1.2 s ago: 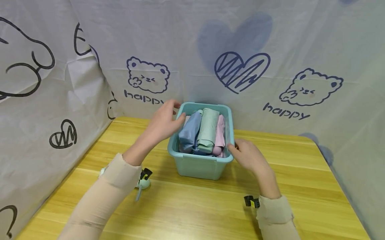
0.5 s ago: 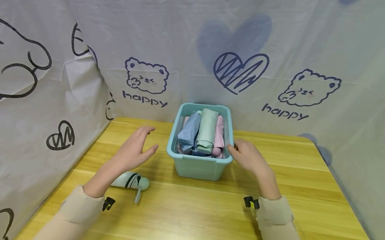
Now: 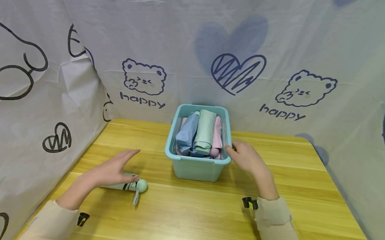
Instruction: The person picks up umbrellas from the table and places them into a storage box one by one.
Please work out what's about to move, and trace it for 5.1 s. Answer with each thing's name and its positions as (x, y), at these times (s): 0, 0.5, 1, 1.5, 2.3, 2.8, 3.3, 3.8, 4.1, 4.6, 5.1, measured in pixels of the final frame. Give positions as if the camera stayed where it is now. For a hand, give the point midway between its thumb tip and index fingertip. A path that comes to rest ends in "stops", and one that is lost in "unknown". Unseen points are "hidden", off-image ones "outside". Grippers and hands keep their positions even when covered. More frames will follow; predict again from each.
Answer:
mint green folded umbrella with black stripes: (123, 183) (124, 181) (123, 181) (126, 175) (132, 154) (139, 141) (158, 131) (186, 130) (196, 138) (204, 149) (202, 152)
left hand: (141, 161) (129, 177) (129, 180) (130, 174) (135, 155) (143, 143) (160, 134) (183, 132) (191, 138) (199, 147) (198, 151)

